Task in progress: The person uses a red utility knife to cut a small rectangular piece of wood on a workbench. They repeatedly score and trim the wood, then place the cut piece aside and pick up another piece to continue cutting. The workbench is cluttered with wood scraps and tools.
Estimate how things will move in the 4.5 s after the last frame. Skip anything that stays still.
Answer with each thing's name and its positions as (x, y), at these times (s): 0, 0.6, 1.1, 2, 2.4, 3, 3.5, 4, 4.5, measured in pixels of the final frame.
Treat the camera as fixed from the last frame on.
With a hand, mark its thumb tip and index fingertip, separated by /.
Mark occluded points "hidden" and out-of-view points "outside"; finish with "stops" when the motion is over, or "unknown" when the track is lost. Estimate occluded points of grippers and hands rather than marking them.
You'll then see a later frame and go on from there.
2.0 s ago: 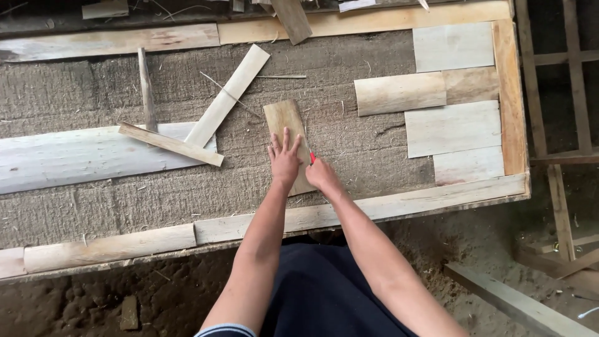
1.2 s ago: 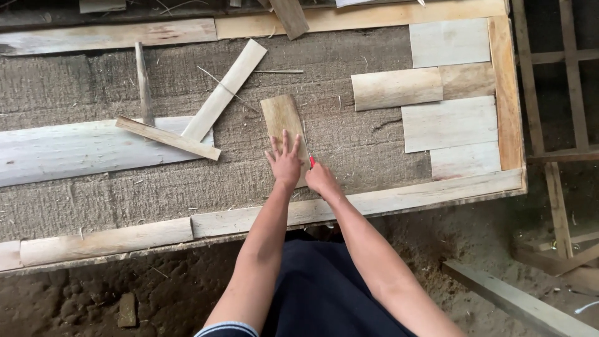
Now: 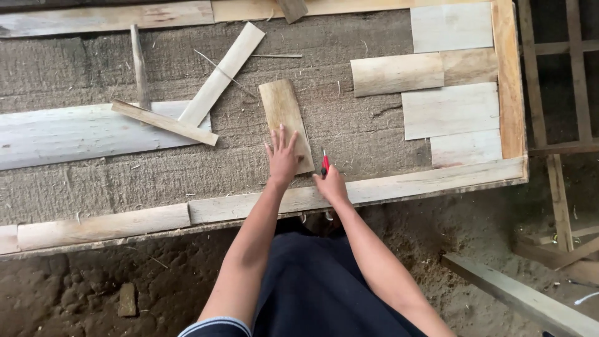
red utility knife: (326, 167) (320, 140) (318, 119) (308, 114) (302, 90) (303, 96) (295, 84) (292, 82) (299, 107)
left hand: (303, 156)/(297, 133) (299, 157)/(291, 128) stops
right hand: (312, 177)/(321, 179) (312, 148)/(319, 151) (312, 126)/(318, 126) (305, 126)/(308, 129) (292, 99)/(294, 105) (294, 101)/(304, 106) (285, 92)/(296, 95) (281, 92)/(291, 96) (288, 121)/(297, 123)

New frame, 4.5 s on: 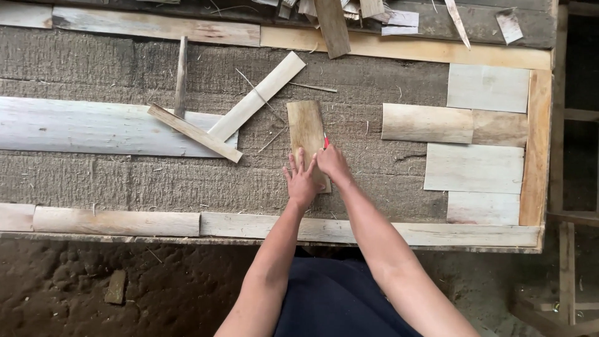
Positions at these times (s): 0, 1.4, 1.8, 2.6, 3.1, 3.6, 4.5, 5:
red utility knife: (327, 144) (332, 184) (331, 190) (334, 205) (334, 205) (340, 215) (381, 215) (402, 217)
left hand: (323, 188)/(316, 155) (321, 188)/(315, 156) (322, 187)/(315, 156) (325, 187)/(315, 156) (324, 188)/(315, 155) (325, 190)/(310, 153) (307, 178)/(290, 149) (306, 177)/(298, 163)
right hand: (315, 156)/(322, 158) (324, 189)/(332, 189) (325, 196)/(331, 198) (329, 211)/(334, 211) (330, 211)/(334, 213) (334, 209)/(332, 215) (372, 212)/(372, 215) (395, 213)/(393, 211)

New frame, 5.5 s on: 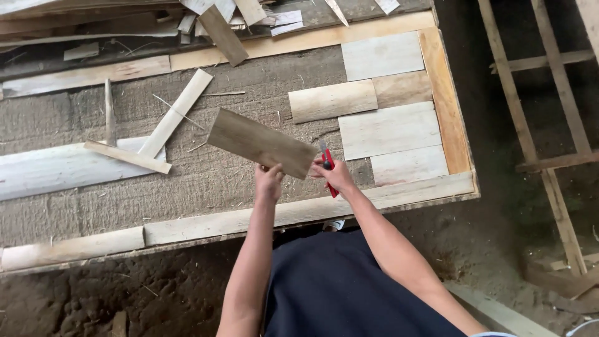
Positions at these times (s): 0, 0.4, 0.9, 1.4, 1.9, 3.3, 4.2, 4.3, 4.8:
red utility knife: (328, 167) (347, 165) (376, 166) (385, 169) (385, 170) (384, 166) (377, 178) (377, 178) (369, 179)
tan rectangular wood veneer piece: (262, 143) (280, 152) (319, 173) (332, 176) stops
left hand: (284, 165)/(269, 157) (302, 165)/(288, 160) (277, 175)/(271, 169) (291, 181)/(285, 173) (292, 182)/(285, 175) (293, 188)/(286, 177) (304, 207)/(292, 182) stops
right hand: (310, 168)/(315, 163) (330, 164)/(333, 161) (364, 170)/(364, 166) (375, 174)/(375, 172) (376, 175)/(374, 174) (375, 171)/(373, 168) (366, 196)/(376, 189) (365, 195)/(375, 187) (366, 195)/(369, 181)

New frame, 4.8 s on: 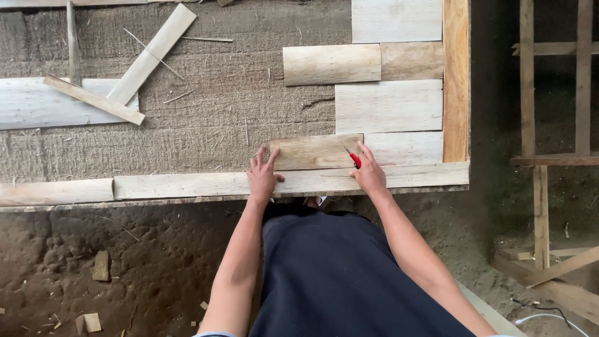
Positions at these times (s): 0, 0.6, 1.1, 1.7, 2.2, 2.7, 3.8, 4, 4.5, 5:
red utility knife: (356, 161) (354, 160) (355, 160) (357, 159) (359, 160) (359, 161) (352, 163) (341, 161) (314, 160) (250, 142)
left hand: (284, 180)/(278, 150) (283, 180)/(279, 154) (283, 180)/(279, 153) (284, 180)/(279, 152) (284, 180)/(279, 151) (284, 180)/(279, 150) (280, 180)/(266, 166) (265, 189)/(257, 180) (249, 223)/(250, 219) (228, 217)/(230, 217)
right hand: (350, 177)/(356, 162) (349, 178)/(355, 164) (348, 177)/(355, 162) (349, 175)/(358, 161) (350, 174)/(358, 162) (349, 175)/(358, 164) (346, 171)/(350, 164) (337, 170)/(342, 164) (310, 169)/(313, 164) (245, 150)/(252, 147)

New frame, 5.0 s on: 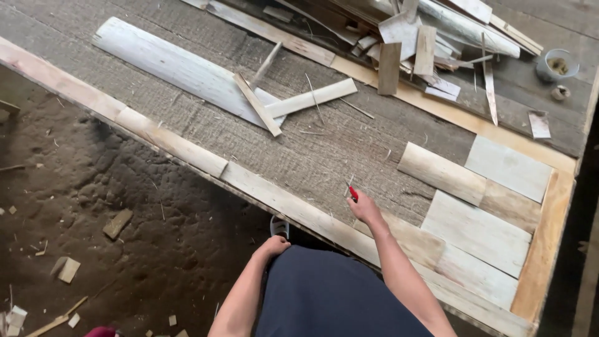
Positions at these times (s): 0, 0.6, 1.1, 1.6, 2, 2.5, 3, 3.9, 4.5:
red utility knife: (353, 194) (312, 175) (324, 161) (316, 154) (312, 143) (298, 143) (304, 151) (293, 157) (310, 159)
narrow straight tan wood strip: (257, 105) (257, 105) (260, 103) (259, 86) (276, 90) (290, 117) (294, 121) (278, 135) (298, 133)
left hand: (292, 243)/(290, 245) (255, 124)/(246, 123) (263, 108)/(259, 108) (253, 81)/(271, 90) (278, 92)/(286, 91) (293, 123)/(296, 122) (292, 122)/(300, 117) (281, 111)/(279, 110) (271, 107)/(268, 99)
right hand: (346, 197)/(350, 198) (304, 178)/(306, 179) (312, 165)/(316, 166) (305, 159)/(309, 160) (299, 147)/(302, 153) (281, 147)/(286, 145) (288, 148)/(294, 148) (280, 160)/(283, 157) (296, 157)/(299, 158)

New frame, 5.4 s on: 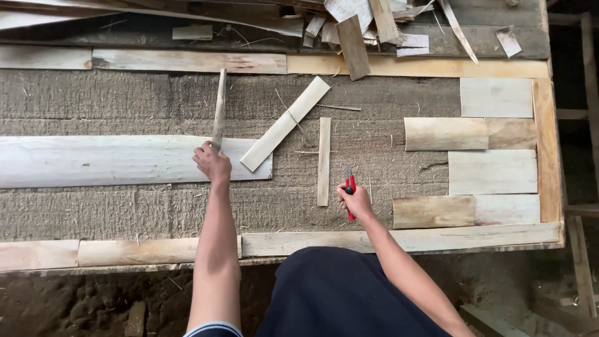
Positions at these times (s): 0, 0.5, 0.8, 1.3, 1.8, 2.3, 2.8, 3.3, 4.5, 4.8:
red utility knife: (351, 192) (340, 186) (357, 188) (376, 180) (374, 169) (376, 164) (384, 154) (388, 148) (368, 159) (363, 157)
tapered grey-brown wood strip: (220, 110) (332, 141) (354, 147) (382, 143) (380, 133) (386, 127) (392, 118) (397, 111) (358, 114) (360, 122)
long thin curved wood sliver: (291, 114) (291, 114) (291, 114) (294, 121) (277, 143) (297, 122) (316, 100) (310, 100) hidden hidden
short thin wood sliver: (312, 152) (312, 152) (312, 152) (312, 152) (304, 150) (320, 125) (337, 100) hidden hidden hidden
left hand: (220, 153)/(209, 144) (325, 196)/(325, 187) (306, 165)/(310, 155) (306, 145)/(308, 139) (301, 149)/(300, 148) (271, 131)/(267, 126) (332, 106)/(336, 101) (331, 107)/(336, 103) (359, 127)/(365, 132) (362, 130)/(366, 135)
right hand: (337, 191)/(336, 188) (324, 186)/(327, 183) (343, 185)/(347, 185) (364, 175)/(369, 177) (362, 165)/(366, 167) (364, 158)/(367, 160) (372, 150)/(375, 152) (378, 142)/(380, 145) (352, 156)/(355, 155) (346, 157)/(349, 161)

